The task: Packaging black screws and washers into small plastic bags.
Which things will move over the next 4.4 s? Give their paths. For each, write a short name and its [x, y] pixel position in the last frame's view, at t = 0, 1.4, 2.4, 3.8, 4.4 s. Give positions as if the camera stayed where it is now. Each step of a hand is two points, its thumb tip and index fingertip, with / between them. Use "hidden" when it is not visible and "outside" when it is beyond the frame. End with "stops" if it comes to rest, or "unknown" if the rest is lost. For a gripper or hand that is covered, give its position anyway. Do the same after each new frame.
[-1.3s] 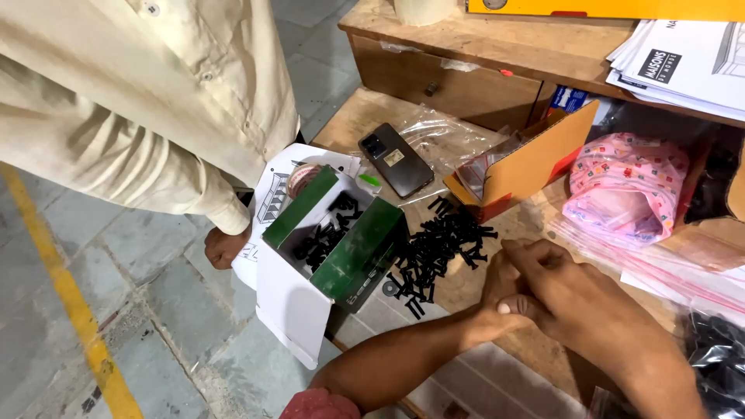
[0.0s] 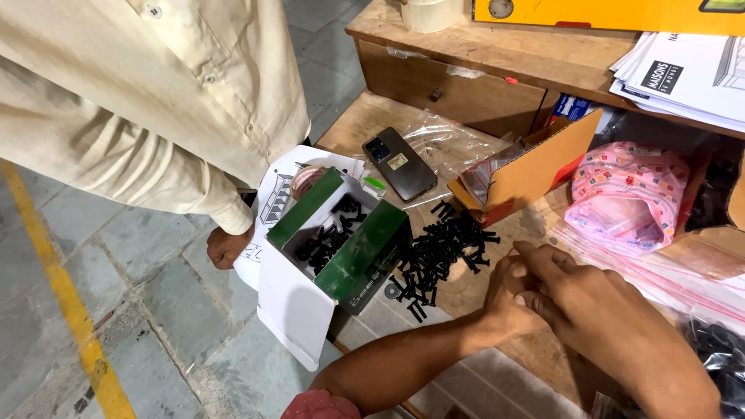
small clear zip bag of black screws: hidden [581, 262] [577, 278] [616, 292] [582, 288]
left hand: [570, 305]/[558, 267] [576, 271]/[581, 254] [579, 291]/[587, 272] [599, 305]/[602, 286] [583, 298]/[593, 283]
right hand: [532, 300]/[527, 250] [635, 269]/[593, 213] [638, 277]/[594, 216] [637, 302]/[604, 234] [633, 308]/[593, 241]

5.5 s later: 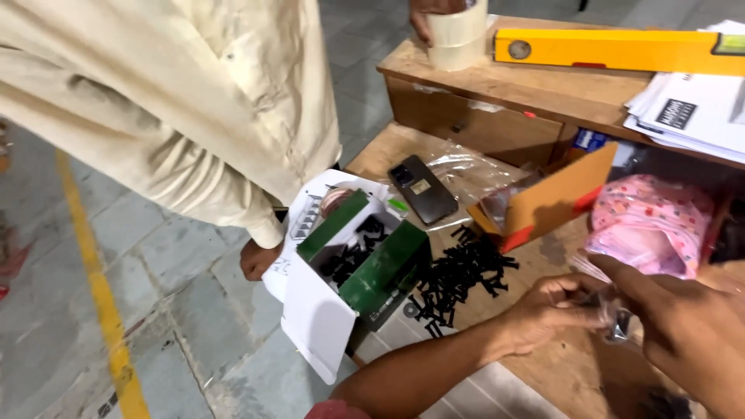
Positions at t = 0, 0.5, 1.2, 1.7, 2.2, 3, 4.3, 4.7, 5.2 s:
small clear zip bag of black screws: [605, 310] [604, 310] [594, 289] [610, 287] [604, 289] [597, 292] [600, 331] [609, 323] [568, 305]
left hand: [596, 318]/[596, 303] [597, 331]/[599, 311] [593, 313]/[606, 283] [595, 307]/[608, 272] [593, 307]/[606, 275] [595, 306]/[605, 285] [581, 330]/[588, 312] [596, 341]/[602, 271] [602, 316]/[595, 278]
right hand: [645, 316]/[593, 254] [630, 319]/[594, 252] [668, 309]/[619, 235] [687, 289]/[644, 223] [655, 272]/[638, 227] [653, 289]/[627, 240] [584, 320]/[580, 273] [638, 332]/[591, 254] [601, 310]/[565, 254]

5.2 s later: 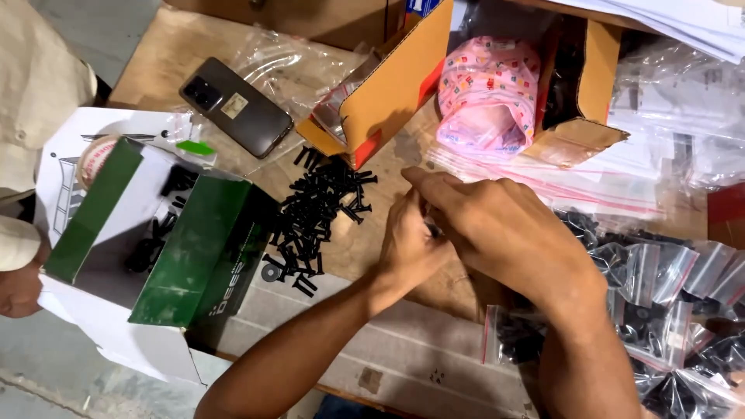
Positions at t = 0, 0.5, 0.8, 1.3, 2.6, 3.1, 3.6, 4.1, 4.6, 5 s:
small clear zip bag of black screws: [432, 227] [421, 223] [425, 221] [430, 215] [471, 184] [463, 204] [464, 212] [460, 200] [473, 205] [477, 208]
left hand: [469, 224]/[456, 182] [423, 190]/[443, 187] [427, 200]/[454, 194] [467, 228]/[451, 200] [470, 209]/[469, 175] [466, 235]/[463, 217] [470, 240]/[465, 215] [463, 227]/[464, 214] [466, 233]/[465, 221] [473, 246]/[474, 222]
right hand: [465, 228]/[416, 168] [488, 189]/[473, 133] [486, 195]/[475, 148] [488, 209]/[468, 164] [497, 197]/[497, 173] [475, 193]/[472, 183] [483, 196]/[477, 184] [470, 202]/[469, 187] [485, 194]/[482, 182] [492, 186]/[490, 179]

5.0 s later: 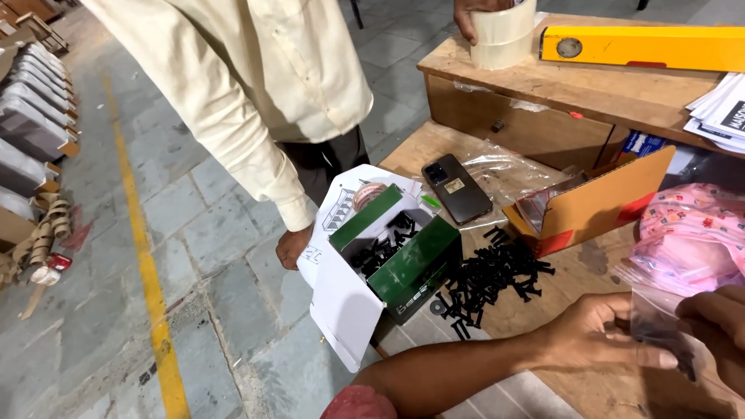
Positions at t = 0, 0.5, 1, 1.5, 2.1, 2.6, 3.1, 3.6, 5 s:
small clear zip bag of black screws: [661, 332] [654, 332] [649, 330] [647, 333] [659, 306] [657, 297] [652, 296] [649, 300] [645, 304]
left hand: [653, 358]/[658, 337] [653, 361]/[659, 344] [651, 358]/[657, 348] [650, 367]/[655, 348] [637, 326]/[648, 301] [631, 320]/[644, 290] [633, 321]/[643, 289] [631, 320]/[639, 295] [634, 321]/[644, 308]
right hand: [684, 322]/[681, 313] [676, 324]/[672, 314] [668, 327]/[668, 315] [672, 328]/[669, 316] [712, 307]/[700, 282] [696, 279]/[698, 266] [692, 281]/[693, 268] [689, 287]/[689, 274] [685, 292]/[679, 278]

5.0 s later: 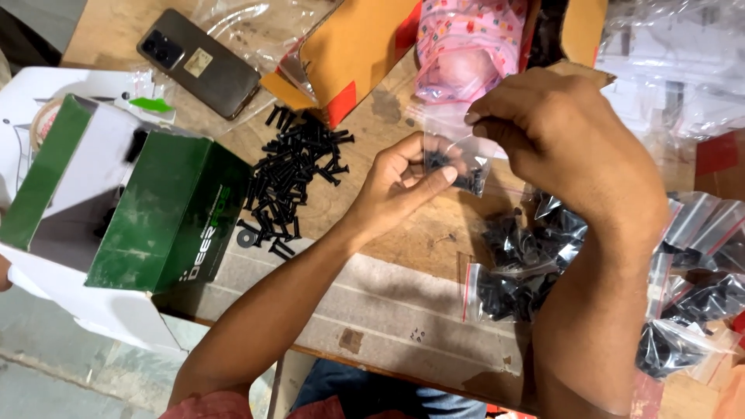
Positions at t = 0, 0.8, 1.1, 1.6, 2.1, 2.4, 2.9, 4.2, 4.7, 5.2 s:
small clear zip bag of black screws: [455, 154] [459, 152] [458, 153] [459, 154] [453, 151] [439, 149] [418, 137] [418, 175] [425, 181] [426, 184]
left hand: [450, 175]/[456, 155] [457, 188]/[460, 148] [454, 186]/[460, 147] [457, 187]/[463, 150] [453, 173]/[454, 145] [455, 180]/[446, 139] [459, 175]/[408, 99] [439, 177]/[428, 146] [453, 188]/[436, 156] [453, 197]/[435, 164]
right hand: [488, 128]/[479, 113] [501, 132]/[481, 115] [499, 131]/[480, 115] [492, 128]/[482, 118] [481, 154]/[465, 125] [474, 157]/[457, 119] [472, 187]/[417, 125] [452, 192]/[407, 150] [454, 196]/[413, 163] [463, 201]/[415, 162]

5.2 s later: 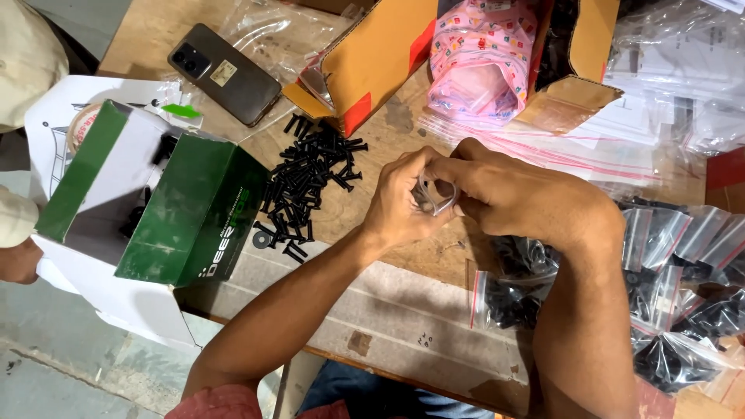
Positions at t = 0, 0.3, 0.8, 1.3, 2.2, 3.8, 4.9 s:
small clear zip bag of black screws: [434, 193] [436, 192] [433, 186] [416, 177] [420, 170] [417, 173] [417, 179]
left hand: [460, 206]/[443, 174] [459, 200]/[446, 175] [458, 199]/[446, 173] [445, 189]/[435, 158] [449, 188]/[432, 145] [454, 177]/[431, 149] [453, 196]/[430, 141]
right hand: [469, 210]/[424, 172] [464, 211]/[427, 183] [455, 217]/[425, 194] [445, 204]/[421, 183] [443, 204]/[424, 183] [527, 183]/[493, 135] [449, 212]/[433, 188]

